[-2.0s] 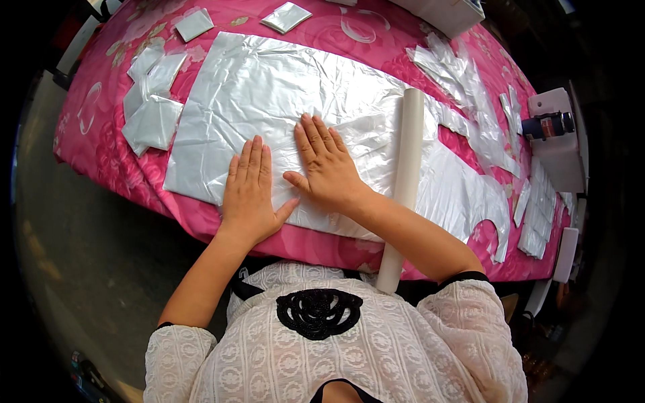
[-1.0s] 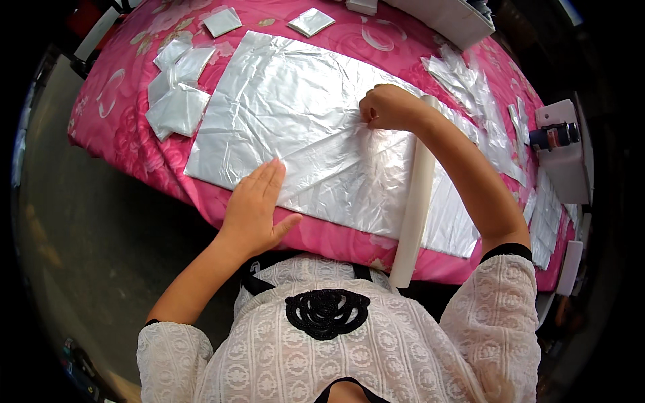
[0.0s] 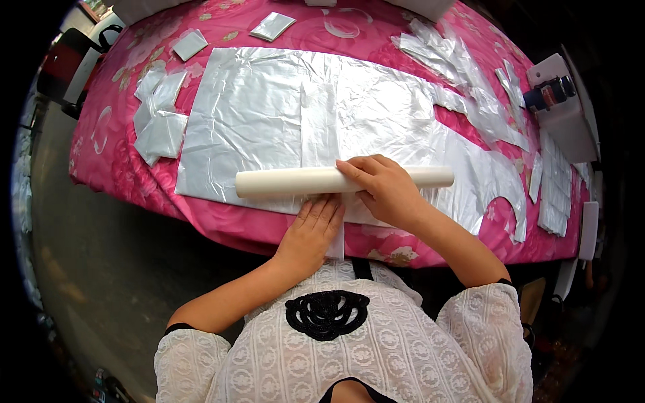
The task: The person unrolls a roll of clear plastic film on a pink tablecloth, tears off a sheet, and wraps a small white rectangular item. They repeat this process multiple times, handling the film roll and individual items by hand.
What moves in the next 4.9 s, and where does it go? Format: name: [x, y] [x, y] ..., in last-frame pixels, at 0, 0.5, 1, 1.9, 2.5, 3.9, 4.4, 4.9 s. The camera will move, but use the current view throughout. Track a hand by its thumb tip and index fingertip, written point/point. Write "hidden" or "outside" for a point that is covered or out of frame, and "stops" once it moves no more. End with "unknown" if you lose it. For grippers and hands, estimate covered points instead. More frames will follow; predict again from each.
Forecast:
white roll tube: [345, 179] [342, 78] [342, 86] stops
clear plastic sheet: [321, 153] [321, 173] [322, 177] [322, 130] [320, 123] [323, 150] [328, 148] [280, 194]
left hand: [324, 248]/[340, 205] [310, 250]/[333, 229] [312, 234]/[328, 214] [324, 188]/[323, 148] [315, 178]/[319, 144] [313, 167]/[305, 123] [343, 182]/[318, 131] [295, 237]/[298, 225]
right hand: [361, 193]/[340, 163] [353, 88]/[333, 63] [344, 211]/[323, 189] [335, 150]/[340, 162] [332, 166]/[319, 139] [331, 153]/[339, 162] [332, 162]/[341, 159] [296, 174]/[293, 132]

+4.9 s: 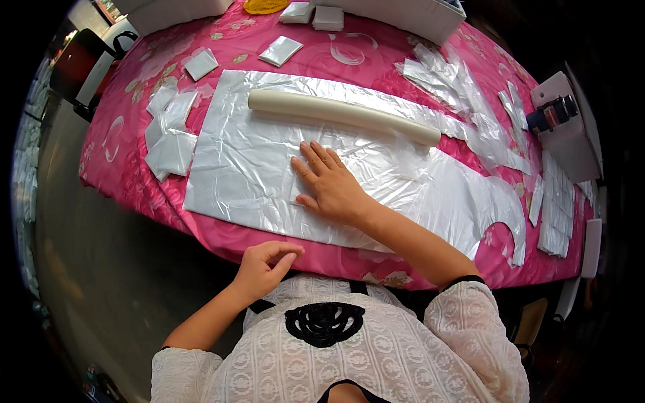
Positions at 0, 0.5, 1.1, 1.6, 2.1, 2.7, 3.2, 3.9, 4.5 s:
white roll tube: [346, 113] [346, 113] [346, 113] [346, 113] [346, 113] [346, 113] [346, 113] [344, 113] [406, 179]
clear plastic sheet: [282, 217] [241, 253] [179, 150] stops
clear plastic sheet: hidden hidden hidden [422, 172] [476, 179] [494, 200] [497, 200] [495, 201] [445, 206]
left hand: [294, 258]/[298, 247] [244, 260]/[244, 258] [199, 147]/[186, 119] [338, 222]/[351, 196] [336, 218]/[349, 194] [333, 210]/[346, 188] [336, 212]/[345, 190] [361, 134]/[372, 107] [402, 218]/[406, 203]
right hand: [298, 198]/[297, 158] [260, 278]/[243, 236] [281, 237]/[275, 197] [392, 190]/[401, 159] [471, 177]/[481, 173] [355, 226]/[359, 193] [469, 182]/[476, 170] [493, 208]/[494, 206] [407, 214]/[410, 204]

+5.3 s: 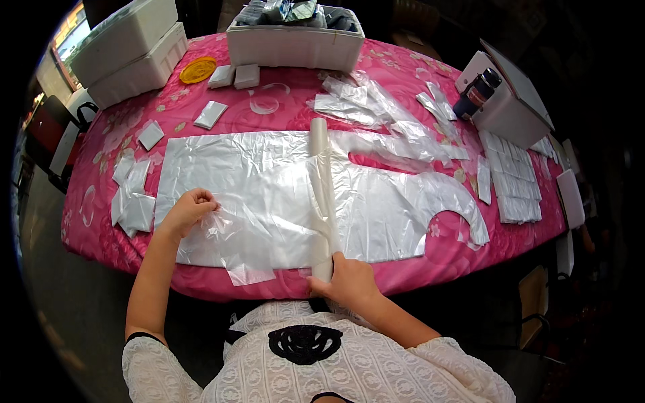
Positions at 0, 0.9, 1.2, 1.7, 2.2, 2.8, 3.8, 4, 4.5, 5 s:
white roll tube: [321, 197] [319, 202] [317, 201] [318, 196] [318, 196] [304, 203] [188, 206] [191, 198] [269, 167] [256, 171]
clear plastic sheet: [264, 222] [256, 217] [253, 216] [257, 209] [254, 205] [253, 221] [187, 198] [188, 185] [264, 161] [256, 170]
left hand: [212, 203]/[213, 201] [311, 234]/[309, 204] [313, 234]/[309, 205] [312, 235]/[311, 205] [261, 195]/[261, 178] [241, 244]/[253, 239] [209, 288]/[190, 269] [207, 301]/[211, 280] [261, 291]/[263, 272] [267, 293]/[255, 281]
right hand: [312, 280]/[337, 269] [322, 274]/[341, 270] [308, 191]/[327, 186] [349, 115]/[359, 94] [272, 253]/[256, 202] [300, 253]/[289, 218] [176, 229]/[165, 200] [180, 213]/[202, 171] [243, 228]/[230, 184] [232, 238]/[235, 227]

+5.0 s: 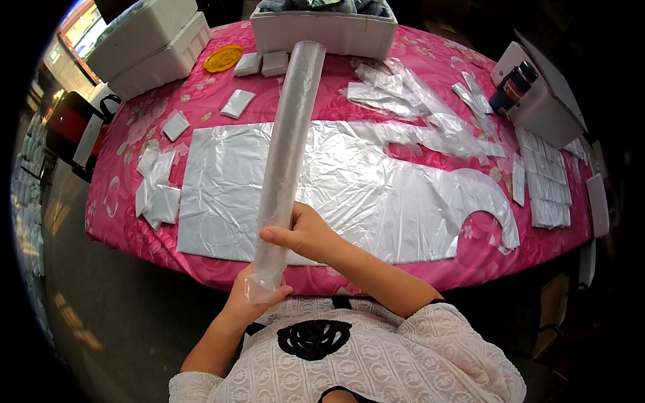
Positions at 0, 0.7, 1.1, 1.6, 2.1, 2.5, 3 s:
white roll tube: [285, 166] [258, 171] [262, 168] [258, 169] [248, 169] [255, 171] [259, 152]
clear plastic sheet: [285, 166] [260, 168] [264, 166] [264, 167] [269, 166] [264, 169] [282, 151]
left hand: [293, 289]/[281, 277] [279, 278]/[267, 261] [279, 276]/[266, 254] [281, 278]/[270, 260] [280, 278]/[272, 262] [277, 288]/[278, 269] [270, 301]/[283, 271]
right hand: [259, 235]/[263, 222] [266, 248]/[276, 239] [263, 240]/[266, 227] [271, 247]/[271, 229] [275, 246]/[287, 236] [273, 256]/[265, 235] [282, 281]/[273, 270]

